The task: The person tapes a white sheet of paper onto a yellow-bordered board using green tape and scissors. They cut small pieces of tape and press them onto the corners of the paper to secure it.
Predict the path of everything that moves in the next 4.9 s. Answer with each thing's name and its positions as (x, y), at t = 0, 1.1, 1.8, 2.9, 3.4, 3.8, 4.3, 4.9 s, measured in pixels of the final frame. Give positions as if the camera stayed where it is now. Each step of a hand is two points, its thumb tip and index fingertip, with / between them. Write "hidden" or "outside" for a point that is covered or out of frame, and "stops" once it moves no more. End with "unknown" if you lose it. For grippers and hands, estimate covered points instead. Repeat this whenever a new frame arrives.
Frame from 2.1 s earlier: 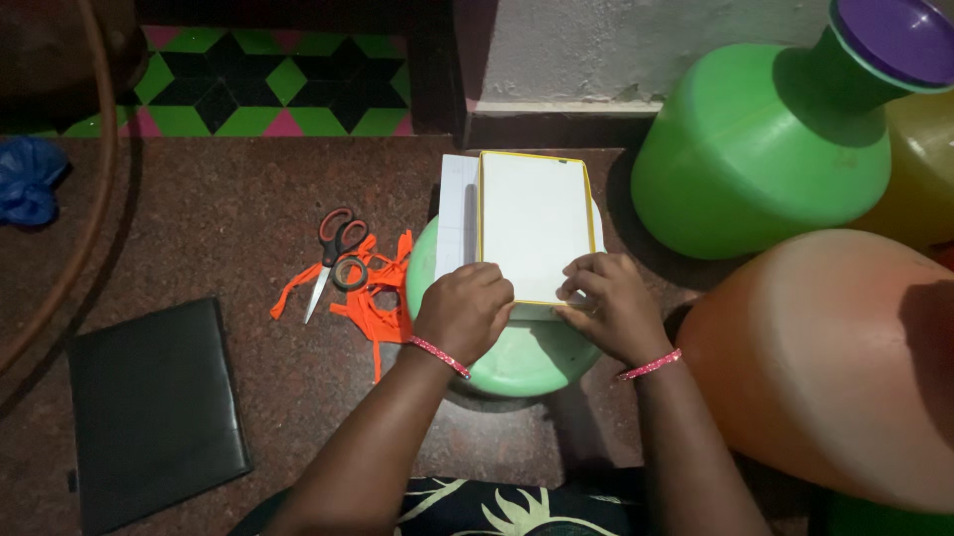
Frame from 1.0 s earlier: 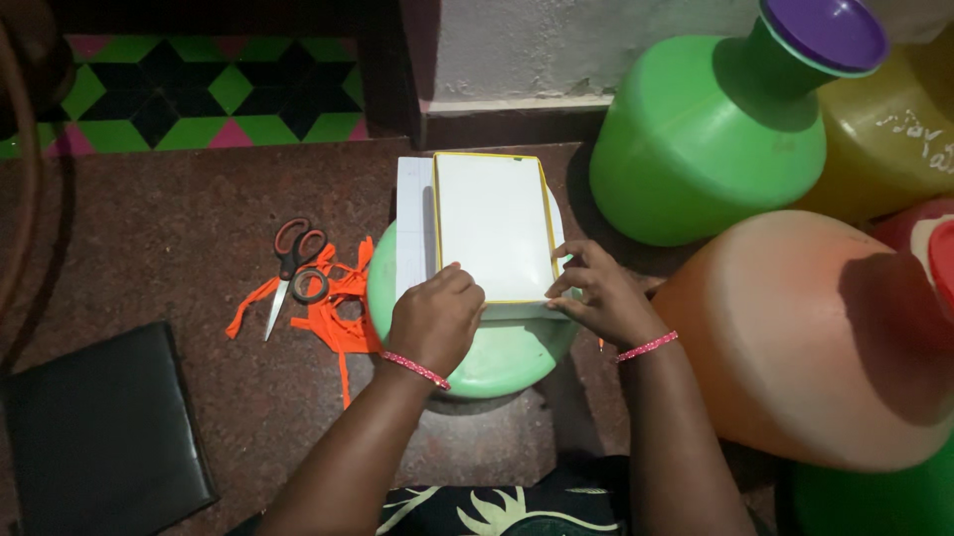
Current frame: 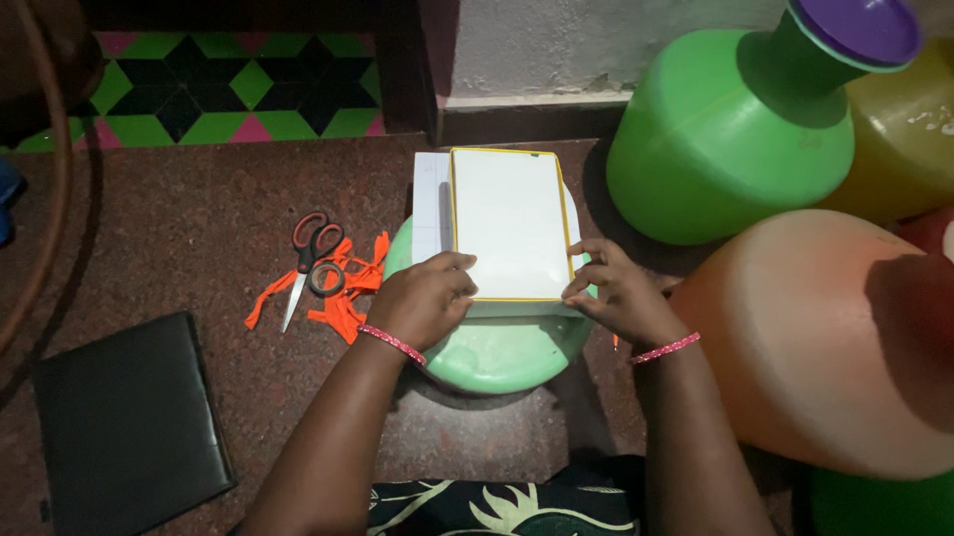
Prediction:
white lined paper sheet: (432, 231) (434, 250) (468, 329) (434, 260) (433, 250) (433, 241) (433, 238) (432, 227)
left hand: (468, 302)/(469, 294) (469, 278)/(452, 252) (478, 268)/(444, 220) (512, 383)/(522, 325) (504, 318)/(503, 322) (503, 309)/(498, 310) (502, 305)/(494, 306) (479, 305)/(471, 293)
right hand: (567, 306)/(572, 298) (570, 281)/(560, 271) (581, 273)/(569, 264) (584, 319)/(598, 264) (597, 279)/(594, 269) (561, 332)/(562, 294) (559, 320)/(565, 303) (559, 308)/(570, 303)

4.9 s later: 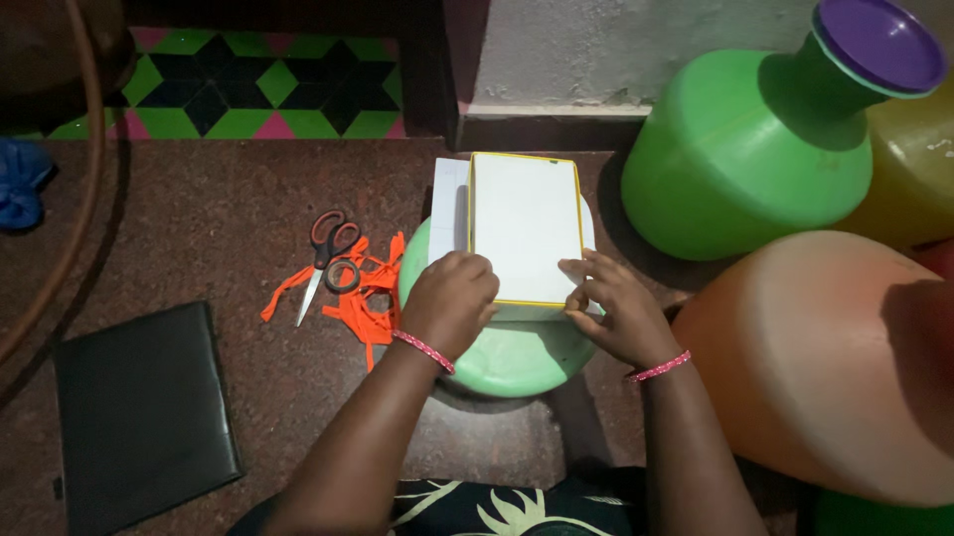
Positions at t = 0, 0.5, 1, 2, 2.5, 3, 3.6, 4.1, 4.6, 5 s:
left hand: (493, 309)/(485, 297) (489, 306)/(481, 297) (484, 302)/(475, 301) (488, 300)/(453, 227) (483, 297)/(471, 240) (479, 300)/(468, 243) (476, 305)/(471, 249) (477, 311)/(483, 304) stops
right hand: (570, 316)/(581, 312) (571, 313)/(582, 308) (573, 308)/(585, 309) (573, 304)/(585, 255) (574, 303)/(578, 257) (578, 308)/(579, 261) stops

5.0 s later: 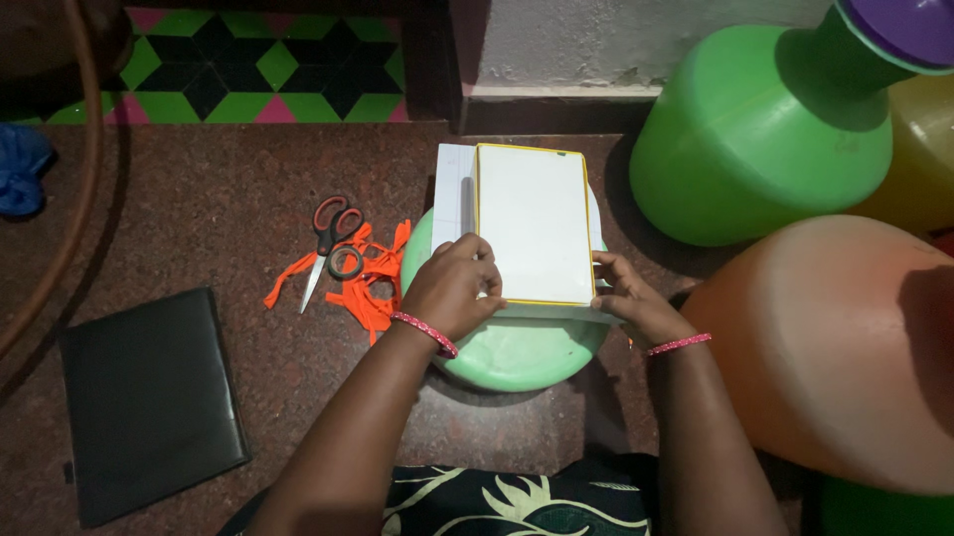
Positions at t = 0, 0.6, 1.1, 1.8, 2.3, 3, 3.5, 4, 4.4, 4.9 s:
white lined paper sheet: (452, 217) (451, 218) (451, 221) (445, 228) (554, 344) stops
green tape roll: (344, 262) (344, 262) (344, 262) (344, 262) (344, 262) (355, 287) (413, 271) (506, 246) (569, 248) (558, 233)
left hand: (501, 310)/(489, 298) (503, 306)/(492, 297) (501, 308)/(492, 298) (495, 311)/(495, 299) (323, 261)/(324, 251) (361, 295)/(340, 282) (367, 262)/(336, 272) (521, 280)/(505, 249) (567, 287)/(542, 226) (546, 269)/(532, 208)
right hand: (596, 306)/(587, 255) (562, 324)/(573, 259) (563, 307)/(578, 283) (571, 312)/(584, 286) (645, 254)/(637, 252) (612, 258)/(618, 251) (594, 260)/(598, 251) (576, 266)/(573, 243) (576, 260)/(580, 226) (578, 255)/(605, 201)

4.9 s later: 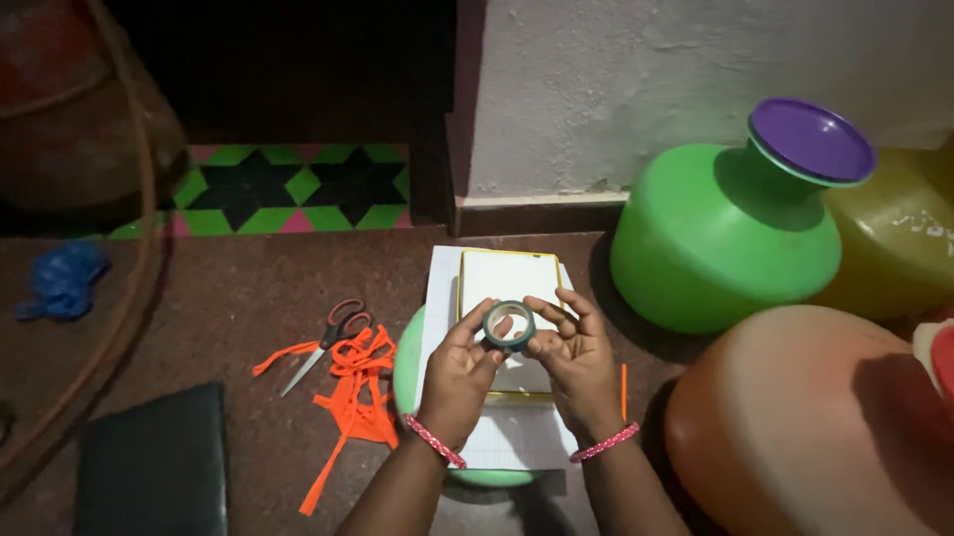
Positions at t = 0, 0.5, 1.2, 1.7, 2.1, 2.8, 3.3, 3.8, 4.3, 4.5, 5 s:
green tape roll: (508, 325) (507, 325) (515, 337) (519, 330) (521, 331) (513, 338) (506, 339) (510, 339) (511, 358) (517, 344) (506, 342)
left hand: (505, 356)/(493, 301) (520, 358)/(506, 300) (499, 360)/(518, 309) (523, 363)/(514, 301) (511, 348)/(513, 312) (497, 348)/(503, 328) (498, 348)/(498, 323) (493, 344)/(498, 323) (483, 343)/(495, 339) (496, 347)/(499, 325) (496, 346)/(498, 323)
right hand: (534, 342)/(557, 293) (532, 347)/(574, 298) (549, 363)/(534, 342) (531, 367)/(527, 349) (536, 362)/(531, 342) (529, 367)/(522, 347) (526, 370)/(522, 349) (528, 365)/(522, 347) (532, 368)/(519, 355) (541, 358)/(525, 346) (512, 372)/(516, 345)

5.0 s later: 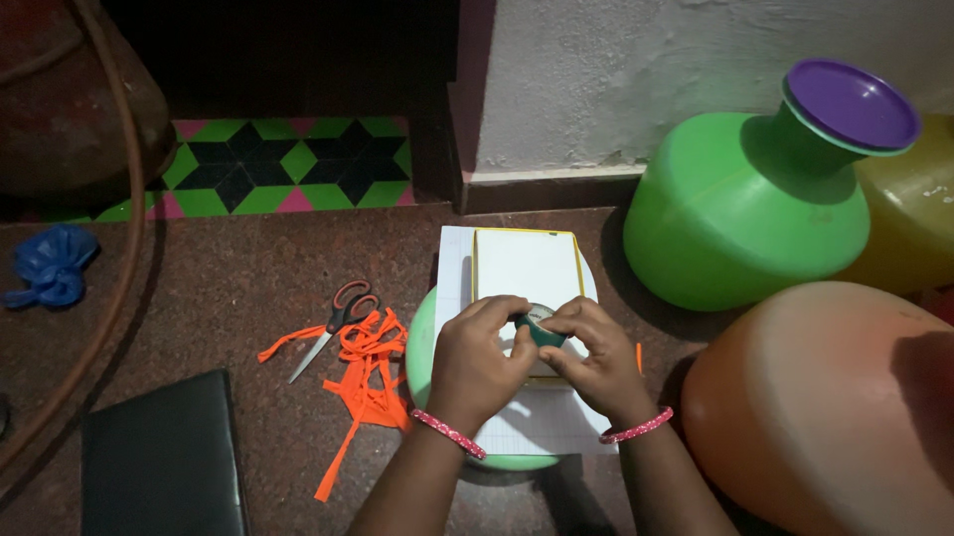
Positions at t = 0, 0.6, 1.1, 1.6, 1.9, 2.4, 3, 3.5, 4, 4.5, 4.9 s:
green tape roll: (541, 326) (546, 322) (543, 321) (535, 329) (542, 323) (541, 326) (540, 324) (545, 319) (547, 317) (539, 326) (556, 313)
left hand: (525, 330)/(526, 305) (537, 325)/(531, 303) (535, 331)/(529, 305) (503, 325)/(515, 314) (538, 334)/(529, 307) (523, 334)/(525, 316) (526, 332)/(527, 310) (518, 327)/(521, 310) (530, 326)/(527, 316) (518, 318)/(512, 316) (536, 326)/(536, 306)
right hand: (538, 356)/(542, 328) (550, 355)/(550, 327) (546, 357)/(546, 328) (537, 365)/(537, 335) (548, 359)/(546, 330) (538, 361)/(539, 330) (540, 358)/(542, 328) (544, 351)/(547, 324) (539, 350)/(548, 323) (534, 360)/(541, 331) (559, 342)/(556, 320)

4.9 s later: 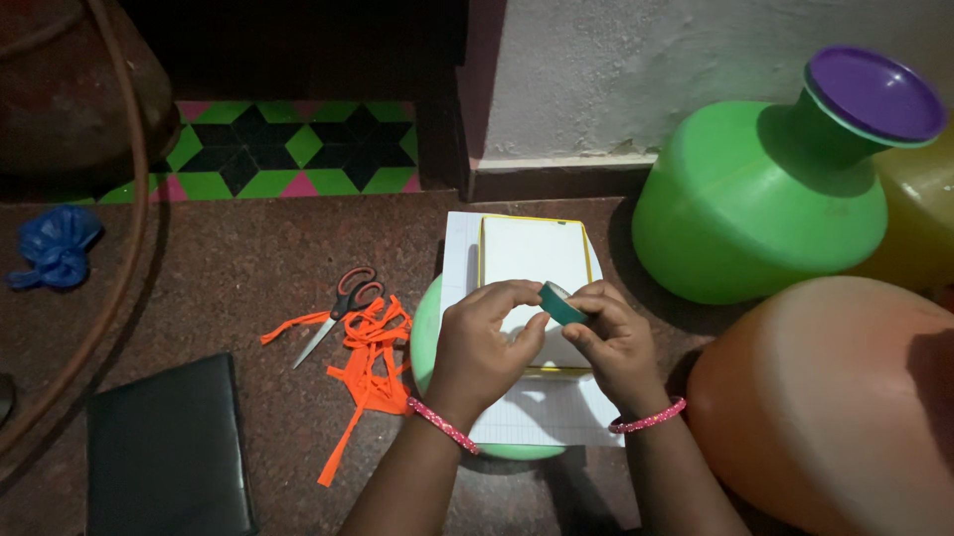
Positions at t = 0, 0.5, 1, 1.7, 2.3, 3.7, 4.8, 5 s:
left hand: (542, 317)/(542, 297) (540, 318)/(538, 309) (534, 314)/(531, 305) (525, 308)/(521, 303) (529, 318)/(522, 312) (533, 315)/(530, 311) (531, 316)/(529, 311) (526, 317)/(516, 315)
right hand: (565, 333)/(561, 311) (556, 340)/(558, 317) (553, 342)/(554, 321) (550, 346)/(549, 324) (544, 342)/(552, 316) stops

